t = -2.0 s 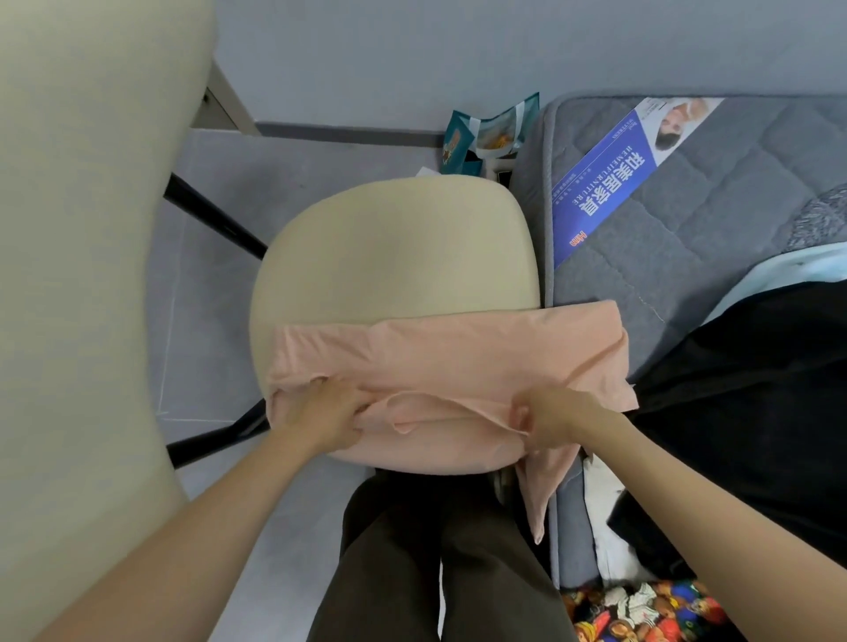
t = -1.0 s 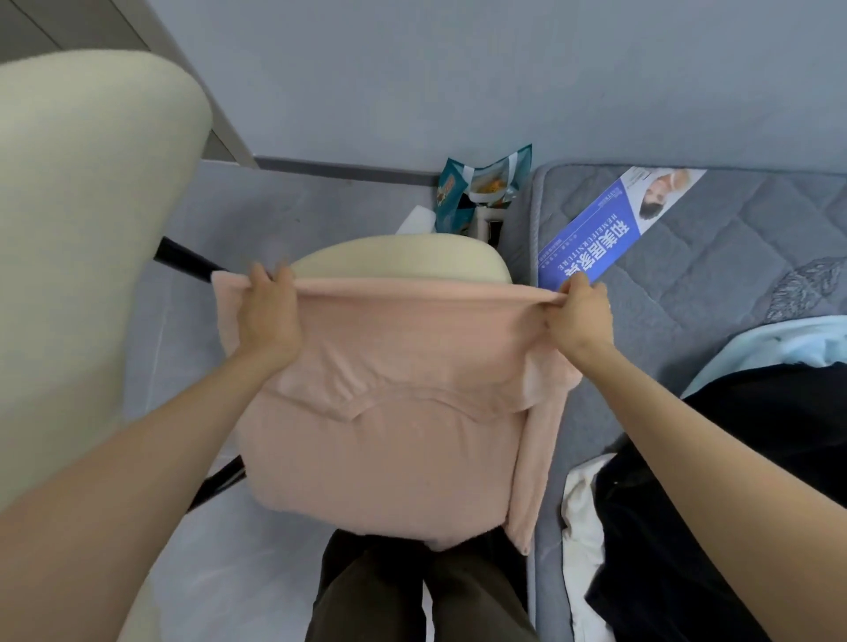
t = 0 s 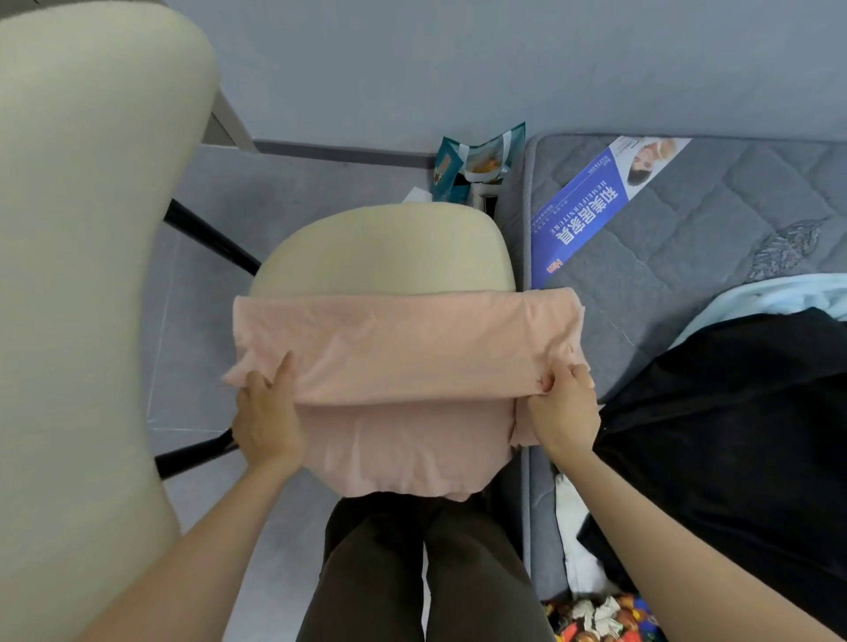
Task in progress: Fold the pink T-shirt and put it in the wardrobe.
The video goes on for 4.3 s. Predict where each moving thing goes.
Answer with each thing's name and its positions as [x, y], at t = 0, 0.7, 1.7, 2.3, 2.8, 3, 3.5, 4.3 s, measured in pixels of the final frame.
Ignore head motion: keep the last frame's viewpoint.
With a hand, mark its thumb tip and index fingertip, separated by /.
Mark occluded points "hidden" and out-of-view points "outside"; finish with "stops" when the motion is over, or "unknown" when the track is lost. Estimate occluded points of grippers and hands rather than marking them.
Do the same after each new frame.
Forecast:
pink T-shirt: [410, 377] [414, 387] [387, 246] [449, 498] [457, 312] [461, 284] [451, 301] [456, 326]
left hand: [288, 388]/[283, 353] [323, 334]/[324, 289] [143, 216]/[143, 209] [222, 460]/[201, 429] [284, 258]/[298, 262] [290, 204]/[300, 201] [286, 305]/[316, 264] [441, 346]/[422, 279]
right hand: [545, 395]/[546, 383] [509, 329]/[505, 298] [622, 245]/[613, 234] [683, 507]/[716, 425] [645, 280]/[627, 258] [639, 233]/[628, 206] [617, 335]/[605, 322] [545, 310]/[553, 280]

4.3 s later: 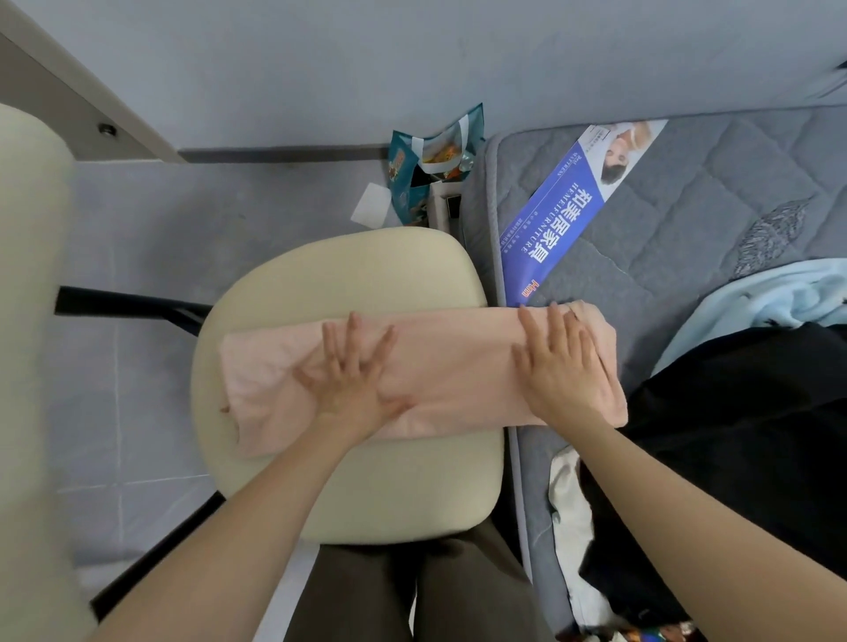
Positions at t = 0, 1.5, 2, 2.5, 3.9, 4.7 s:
pink T-shirt: [430, 373] [454, 382] [444, 382] [431, 376] [390, 324] [398, 363]
left hand: [417, 395]/[386, 326] [473, 317]/[459, 309] [501, 316]/[475, 324] [470, 320]/[451, 325] [334, 379]/[337, 349] [362, 437]/[357, 416]
right hand: [524, 344]/[530, 308] [624, 307]/[633, 302] [513, 414]/[531, 422] [484, 390]/[490, 402] [436, 363]/[455, 378] [459, 410]/[453, 389]

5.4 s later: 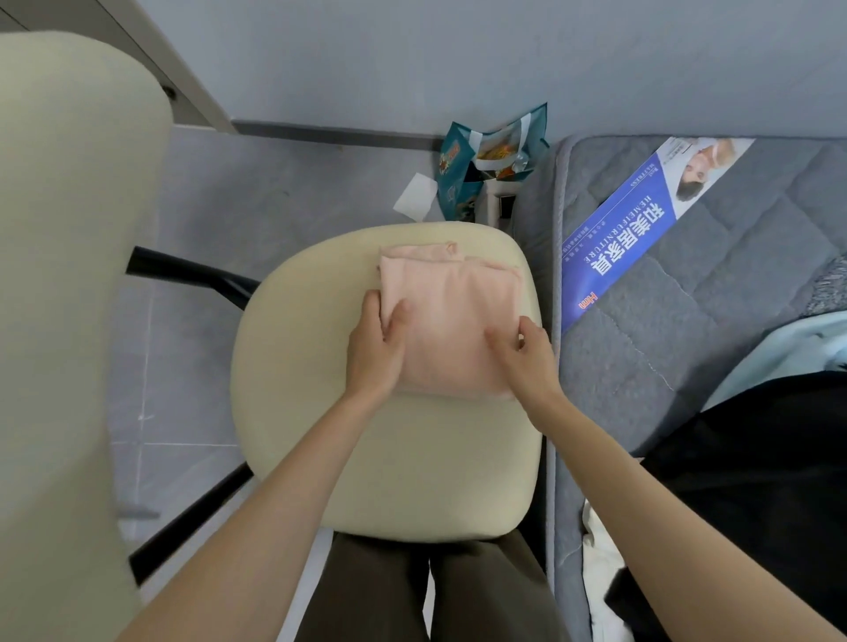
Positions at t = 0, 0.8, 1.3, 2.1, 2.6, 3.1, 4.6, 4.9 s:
pink T-shirt: [449, 322] [448, 313] [451, 313] [408, 530] outside hidden hidden hidden
left hand: [406, 299]/[398, 310] [431, 291]/[426, 250] [413, 280]/[371, 265] [318, 549]/[263, 488] unknown
right hand: [489, 327]/[504, 345] [464, 306]/[469, 261] [483, 308]/[520, 279] [471, 514]/[507, 438] unknown

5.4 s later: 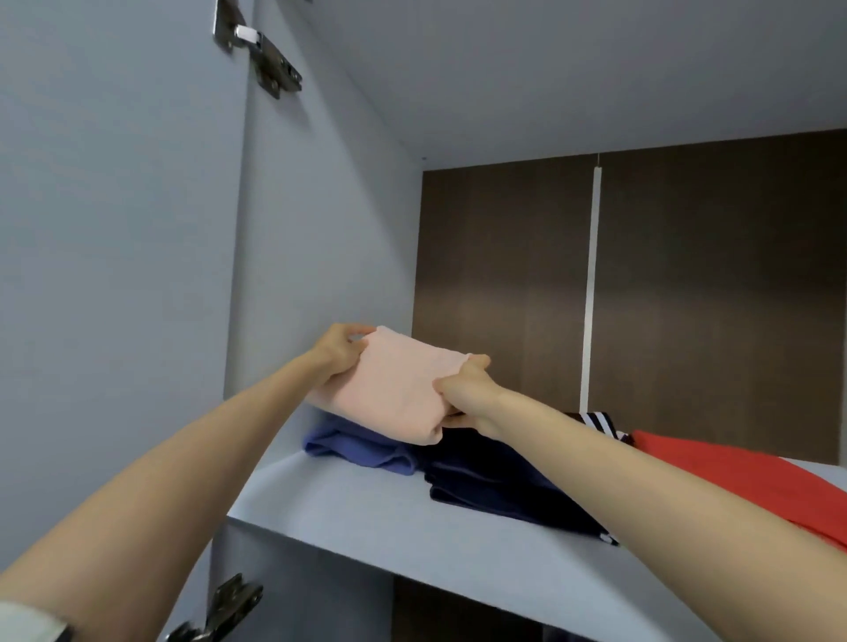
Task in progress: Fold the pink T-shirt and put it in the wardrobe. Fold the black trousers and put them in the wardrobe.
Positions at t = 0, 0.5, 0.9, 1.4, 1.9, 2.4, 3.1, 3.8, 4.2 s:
pink T-shirt: [394, 385] [397, 415] [397, 415] [397, 415] [397, 415] [397, 415] hidden hidden hidden
left hand: [362, 342]/[373, 333] [395, 366]/[404, 367] [390, 399]/[394, 390] [406, 393]/[414, 357] [469, 535]/[473, 473] unknown
right hand: [442, 384]/[461, 368] [435, 372]/[442, 368] [415, 414]/[427, 412] [483, 411]/[478, 389] [585, 581]/[568, 529] unknown

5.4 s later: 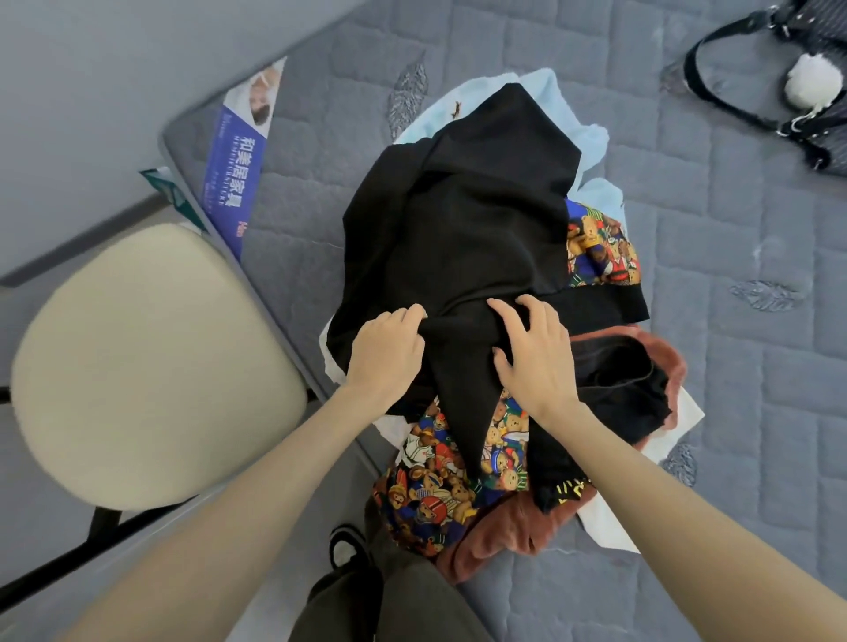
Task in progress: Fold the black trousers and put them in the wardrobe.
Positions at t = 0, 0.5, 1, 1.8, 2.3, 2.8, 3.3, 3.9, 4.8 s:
black garment with colourful teddy-bear print: [463, 258] [399, 261] [205, 406] outside [36, 132] [210, 340] [259, 360] [255, 349] [255, 349]
left hand: [413, 324]/[420, 315] [260, 375]/[239, 304] outside unknown
right hand: [502, 348]/[499, 302] [484, 319]/[449, 270] [229, 429]/[210, 401] unknown

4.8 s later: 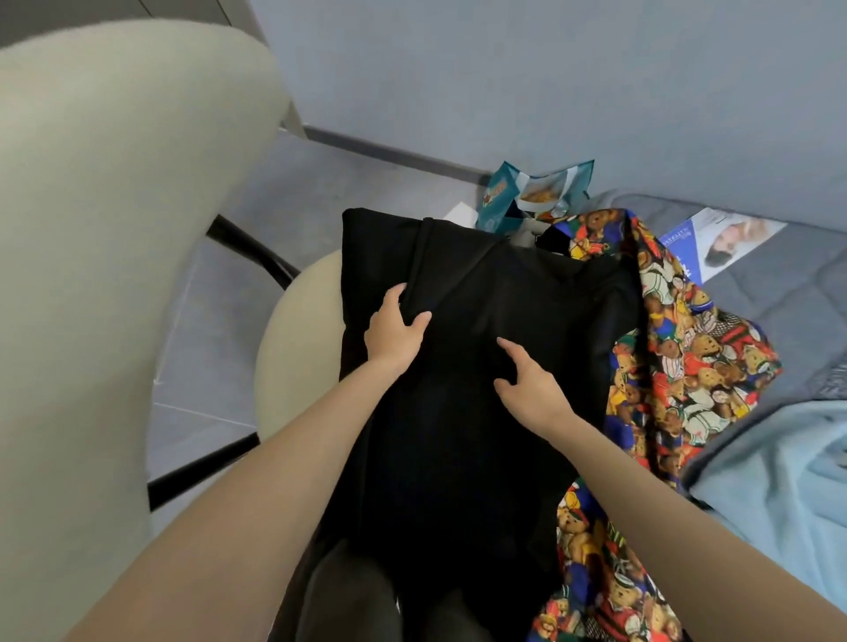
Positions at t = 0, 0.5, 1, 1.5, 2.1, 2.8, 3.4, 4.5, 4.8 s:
black garment with colourful teddy-bear print: [470, 404] [477, 423] [481, 420] [478, 406] [474, 401] [462, 399] [477, 419] [479, 377] [497, 372]
left hand: [426, 310]/[403, 284] [391, 428]/[414, 395] [404, 419]/[404, 398] [410, 389]/[418, 352] [394, 304]/[392, 288] [418, 411]/[451, 358] [486, 421]/[493, 360] [616, 427]/[634, 374] [749, 375]/[702, 382]
right hand: [496, 379]/[500, 333] [480, 306]/[487, 288] [441, 295]/[446, 294] [553, 470]/[592, 466] [648, 363]/[657, 346] [620, 406]/[637, 390] [714, 439]/[727, 432] outside outside

